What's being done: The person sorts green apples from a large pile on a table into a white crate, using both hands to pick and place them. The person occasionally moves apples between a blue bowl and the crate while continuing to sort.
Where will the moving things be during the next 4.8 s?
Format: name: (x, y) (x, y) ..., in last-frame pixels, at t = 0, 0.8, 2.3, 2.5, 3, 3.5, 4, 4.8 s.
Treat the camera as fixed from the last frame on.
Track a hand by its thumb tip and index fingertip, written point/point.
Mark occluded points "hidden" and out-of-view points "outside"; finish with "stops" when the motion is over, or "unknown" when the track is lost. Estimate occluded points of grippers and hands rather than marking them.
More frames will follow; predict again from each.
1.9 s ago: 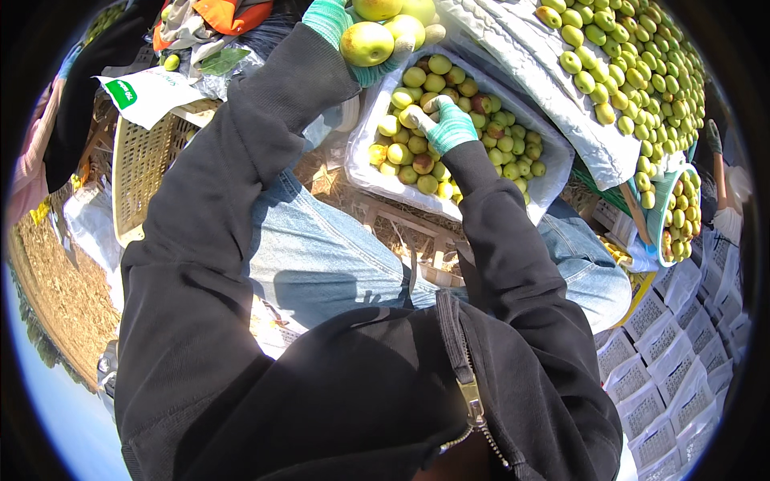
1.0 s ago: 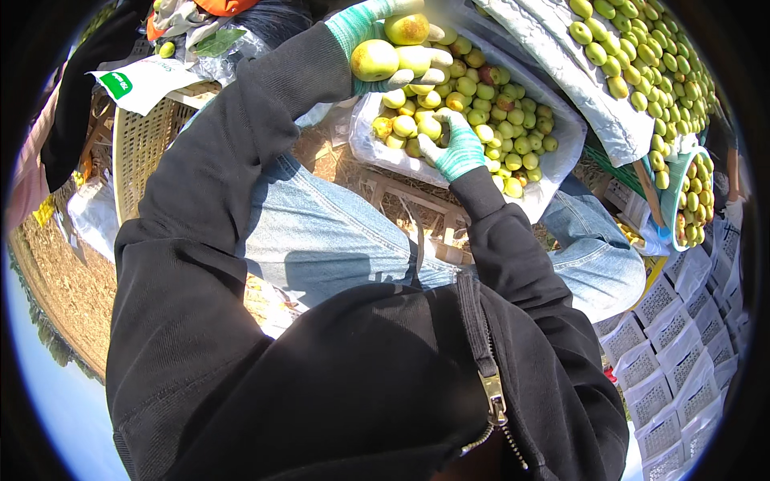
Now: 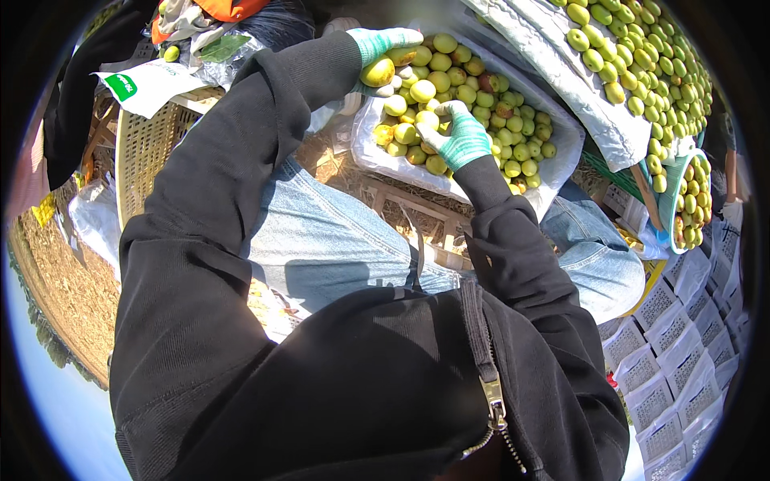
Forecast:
yellow-green apple: (377, 71) (391, 59) hidden hidden hidden hidden hidden hidden
yellow apple with red blush: (402, 54) (414, 150) hidden hidden hidden hidden hidden hidden
yellow apple with orange blush: hidden hidden hidden hidden hidden outside (579, 14) (572, 4)
left hand: (426, 39)/(414, 60) (417, 21)/(425, 40) (488, 6)/(505, 15) (549, 32)/(558, 41) (584, 41)/(591, 53) outside outside outside
right hand: (426, 125)/(438, 110) (411, 162)/(416, 140) outside outside unknown

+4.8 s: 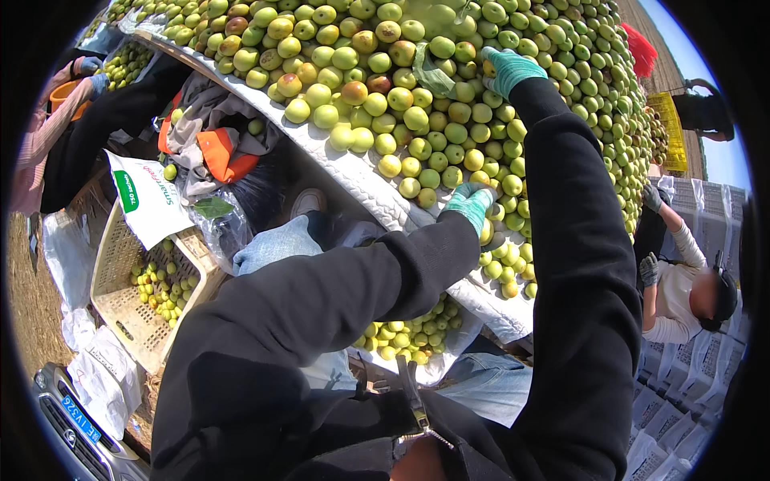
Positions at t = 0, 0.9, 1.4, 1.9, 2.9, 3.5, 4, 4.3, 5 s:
yellow apple with orange blush: (484, 231) (452, 213) (471, 233) (479, 243) hidden (459, 225) (431, 259) (416, 275) (391, 304)
yellow-green blushed apple: hidden hidden (468, 201) (476, 213) hidden (455, 196) (435, 238) (425, 258) (407, 294)
large green apple: hidden hidden hidden hidden hidden (470, 55) (472, 199) (466, 266) (451, 354)
green apple with brown blush: hidden hidden hidden hidden hidden (507, 70) (487, 218) (469, 285) (438, 371)
left hand: (490, 188)/(486, 189) (437, 149)/(461, 164) (461, 169)/(472, 184) (467, 178)/(485, 194) (474, 187)/(491, 198) (447, 156)/(456, 167) (369, 161)/(395, 165) (370, 210)/(388, 215) (415, 281)/(420, 294)
right hand: (491, 77)/(489, 53) (390, 76)/(412, 57) (491, 99)/(510, 84) (417, 41)/(413, 31) (366, 15)/(363, 0) (457, 78)/(483, 43) (382, 334)/(393, 314) (382, 330)/(387, 309) (467, 348)/(451, 335)

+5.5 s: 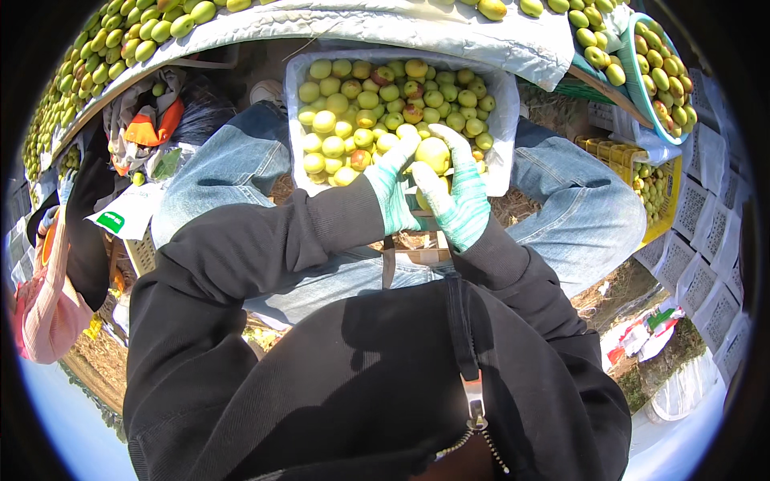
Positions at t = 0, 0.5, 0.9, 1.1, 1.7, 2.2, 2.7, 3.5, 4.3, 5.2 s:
yellow apple with orange blush: (377, 168) (384, 248) (373, 248) (373, 242) (444, 145) (596, 110) (655, 133) hidden hidden hidden
yellow-green blushed apple: (392, 141) (405, 213) (388, 207) (387, 201) (434, 113) (619, 92) (664, 144) hidden hidden hidden
green apple with brown blush: (431, 192) (447, 121) (453, 90) hidden hidden hidden hidden hidden hidden hidden
left hand: (405, 133)/(428, 146) (408, 176)/(424, 220) (386, 173)/(411, 211) (383, 166)/(409, 201) (402, 84)/(444, 100) (473, 22)/outside (467, 12)/outside (475, 25)/outside (500, 28)/outside unknown
right hand: (422, 174)/(432, 135) (463, 111)/(468, 88) (445, 103)/(456, 82) (451, 88)/(465, 73) (416, 149)/(429, 84) (649, 104)/(620, 68) (674, 159)/(666, 138) unknown

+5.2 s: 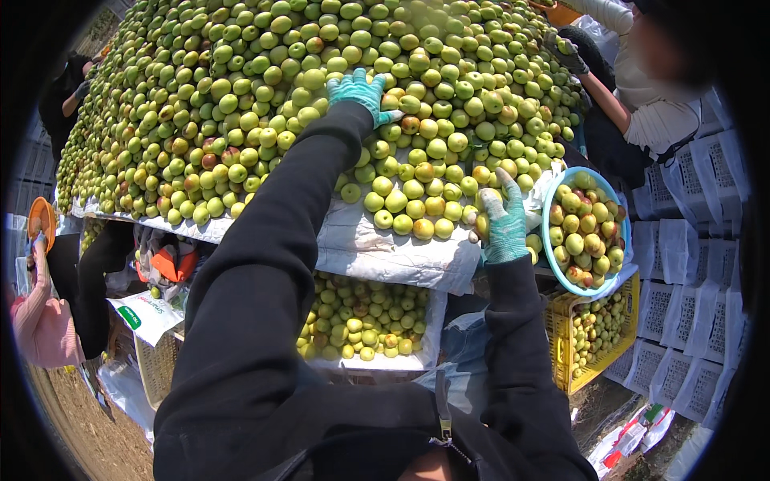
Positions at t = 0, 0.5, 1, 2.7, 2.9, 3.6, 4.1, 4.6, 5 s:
red-speckled yellow apple: (484, 226) (487, 225) (624, 298) hidden hidden hidden hidden hidden hidden
red and green apple: hidden (459, 138) (650, 284) hidden hidden hidden hidden hidden hidden
yellow-green apple: hidden (489, 201) (633, 269) hidden hidden hidden hidden hidden hidden
pale yellow-green apple: hidden hidden hidden (530, 282) (523, 244) (408, 303) (389, 298) (373, 294) (363, 336)
red-patched apple: hidden hidden hidden (510, 240) (487, 231) (317, 294) hidden hidden hidden
left hand: (397, 118)/(383, 76) (468, 150)/(469, 126) (499, 157)/(500, 128) (504, 258)/(501, 235) (489, 249)/(486, 219) (318, 306)/(315, 282) (320, 304)/(313, 284) (293, 313)/(290, 296) (318, 333)/(313, 322)
right hand: (484, 189)/(496, 171) (504, 188)/(490, 174) (658, 284)/(638, 263) (519, 270)/(528, 259) (517, 252)/(526, 249) (405, 315)/(412, 295) (332, 283)/(337, 256) (358, 301)/(359, 289) (349, 342)/(350, 317)

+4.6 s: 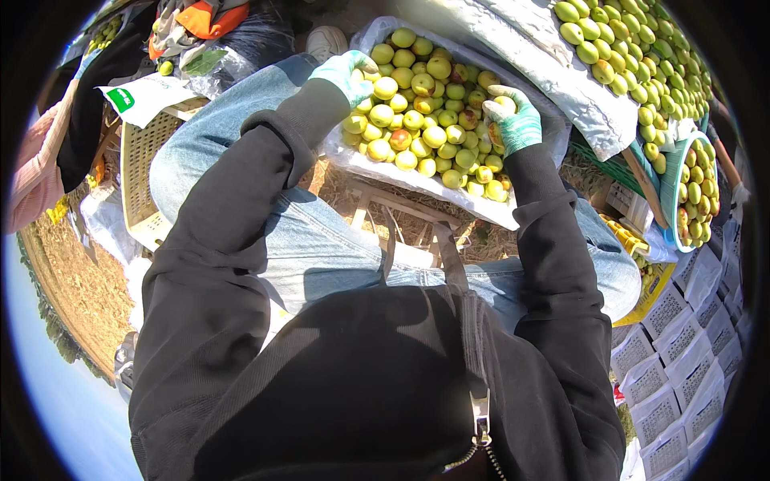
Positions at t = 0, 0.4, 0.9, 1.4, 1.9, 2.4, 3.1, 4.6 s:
pale yellow-green apple: (503, 107) (487, 147) (456, 100) (477, 115) (477, 86) hidden hidden hidden
yellow-green apple: hidden hidden hidden (369, 102) (399, 117) (407, 123) (456, 127) hidden
left hand: (378, 93)/(381, 72) (413, 125)/(406, 112) (419, 89)/(408, 71) (375, 126)/(386, 89) (401, 138)/(401, 98) (406, 147)/(412, 104) (359, 57)/(364, 35) (526, 60)/(536, 44)
right hand: (480, 107)/(484, 94) (470, 147)/(473, 118) (447, 114)/(460, 90) (462, 129)/(477, 101) (473, 95)/(475, 69) (419, 142)/(433, 117) (476, 119)/(443, 119) (593, 5)/outside

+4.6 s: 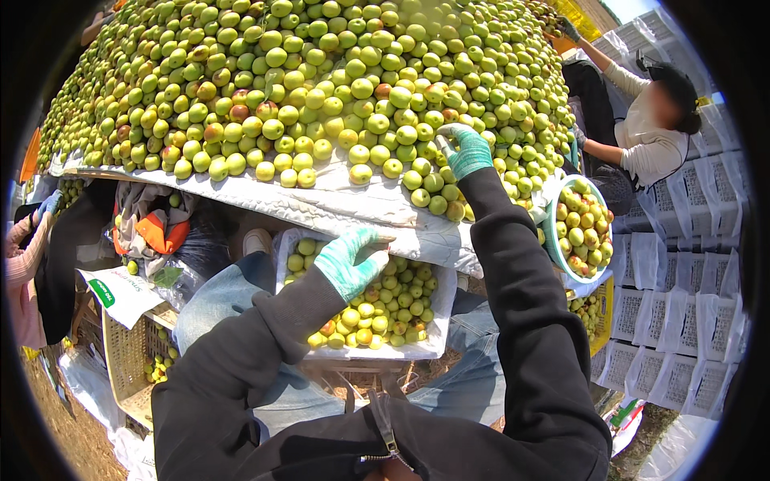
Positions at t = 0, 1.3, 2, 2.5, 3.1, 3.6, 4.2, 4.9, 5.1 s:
large green apple: hidden hidden hidden hidden hidden hidden hidden (150, 120) (218, 130)
green apple: hidden hidden hidden hidden hidden hidden hidden (176, 130) (251, 160)
left hand: (382, 259)/(389, 238) (419, 182)/(424, 172) (407, 156)/(411, 145) (261, 99)/(279, 74) (292, 118)/(319, 122) (299, 120)/(329, 126) (306, 135)/(338, 143) (324, 162)/(352, 179) (356, 225)/(371, 241)
right hand: (437, 146)/(438, 133) (384, 34)/(391, 30) (369, 58)/(357, 48) (287, 121)/(263, 94) (200, 76)/(180, 75) (146, 108)/(150, 99) (147, 163)/(149, 150) (149, 117)/(147, 121) (234, 106)/(217, 148)

